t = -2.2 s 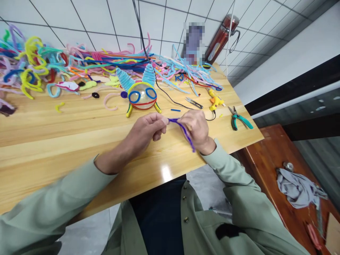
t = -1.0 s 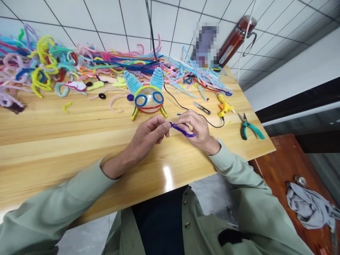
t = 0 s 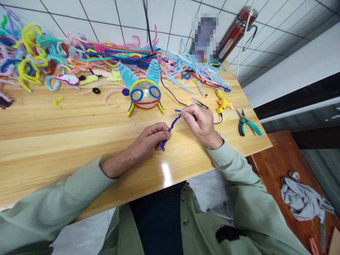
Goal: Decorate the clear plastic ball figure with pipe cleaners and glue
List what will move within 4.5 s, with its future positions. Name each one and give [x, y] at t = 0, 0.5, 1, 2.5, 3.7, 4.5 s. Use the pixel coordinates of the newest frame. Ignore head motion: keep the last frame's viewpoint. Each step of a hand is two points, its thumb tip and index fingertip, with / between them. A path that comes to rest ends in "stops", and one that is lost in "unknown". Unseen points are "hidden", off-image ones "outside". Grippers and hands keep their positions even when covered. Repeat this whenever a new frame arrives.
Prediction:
long purple pipe cleaner: [171, 127] [172, 126] [172, 125] [186, 129] [180, 126] [158, 143]
left hand: [173, 135]/[164, 139] [173, 135]/[162, 141] [170, 136]/[165, 134] [159, 145]/[154, 148] [152, 135]/[146, 136] [148, 135]/[143, 140]
right hand: [181, 114]/[178, 117] [189, 108]/[186, 111] [190, 105]/[188, 109] [150, 157]/[147, 144] [157, 142]/[156, 140] [156, 147]/[162, 154]

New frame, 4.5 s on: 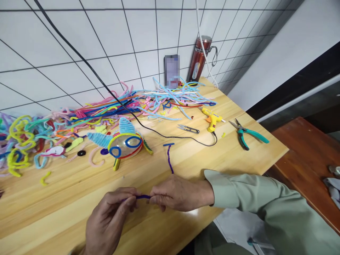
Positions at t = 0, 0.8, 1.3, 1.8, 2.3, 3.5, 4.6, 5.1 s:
long purple pipe cleaner: [149, 197] [150, 196] [148, 195] [150, 187] [146, 183] [131, 188] [135, 191] [121, 191]
green-handled pliers: [243, 132] [243, 132] [243, 132] [243, 132] [243, 132] [243, 132] [245, 132] [268, 122]
left hand: [133, 195]/[130, 201] [139, 194]/[139, 197] [135, 195]/[143, 192] [131, 195]/[138, 192] [133, 184]/[139, 184] [122, 193]/[131, 190] [135, 211]/[143, 188] [119, 203]/[125, 210]
right hand: [147, 204]/[157, 210] [150, 202]/[151, 200] [151, 199]/[152, 196] [152, 187]/[156, 187] [149, 186]/[148, 181] [151, 197]/[158, 194] [238, 138]/[248, 133] [267, 131]/[234, 122]

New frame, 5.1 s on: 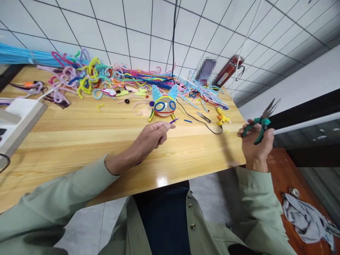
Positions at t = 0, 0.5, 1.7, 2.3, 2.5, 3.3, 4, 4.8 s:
long purple pipe cleaner: [173, 122] [132, 142] [150, 99] [152, 102] [148, 108] [134, 137] [137, 140] [148, 150]
green-handled pliers: [262, 122] [173, 105] [160, 106] [161, 107] [170, 107] [161, 113] [167, 118] [238, 130]
left hand: [172, 126]/[168, 136] [151, 98]/[154, 105] [148, 102]/[150, 116] [150, 103]/[146, 117] unknown
right hand: [260, 126]/[240, 120] [172, 122]/[164, 117] [157, 119]/[154, 116] [159, 118]/[161, 117] [162, 117]/[162, 117] [169, 127]/[152, 124] [176, 132]/[156, 133] [233, 130]/[240, 133]

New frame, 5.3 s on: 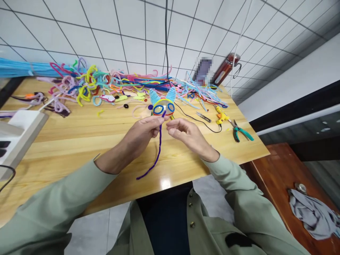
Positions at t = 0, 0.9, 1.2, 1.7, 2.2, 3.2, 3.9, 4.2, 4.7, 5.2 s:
long purple pipe cleaner: [159, 150] [178, 148] [174, 128] [184, 130] [184, 134] [175, 131] [167, 128] [168, 130] [174, 135] [167, 131]
left hand: [166, 120]/[165, 125] [171, 128]/[163, 131] [167, 124]/[165, 130] [166, 132]/[163, 136] [171, 135]/[167, 140] [163, 135]/[163, 137] [168, 127]/[164, 131] [164, 128]/[161, 131] [162, 135]/[161, 137] [167, 130]/[162, 134]
right hand: [168, 130]/[167, 126] [166, 131]/[166, 134] [171, 130]/[175, 134] [184, 131]/[187, 137] [175, 135]/[174, 131] [167, 133]/[166, 134] [168, 130]/[169, 133] [170, 130]/[170, 134] [169, 133]/[166, 136] [167, 131]/[168, 133]

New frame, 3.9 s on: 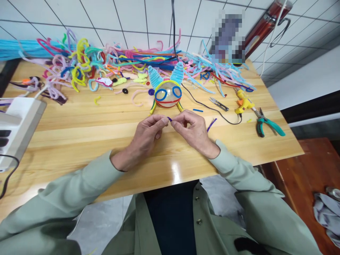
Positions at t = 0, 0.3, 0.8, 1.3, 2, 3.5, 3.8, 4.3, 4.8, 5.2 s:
long purple pipe cleaner: [171, 120] [172, 121] [180, 128] [171, 122] [169, 123] [169, 121] [169, 126] [169, 121] [169, 118] [168, 125]
left hand: [171, 119]/[166, 123] [167, 119]/[164, 122] [165, 127]/[164, 129] [171, 122]/[165, 126] [169, 120]/[164, 123] [168, 119]/[164, 122] [163, 125]/[164, 127] [166, 120]/[163, 123] [165, 115]/[164, 120] [165, 125]/[164, 127]

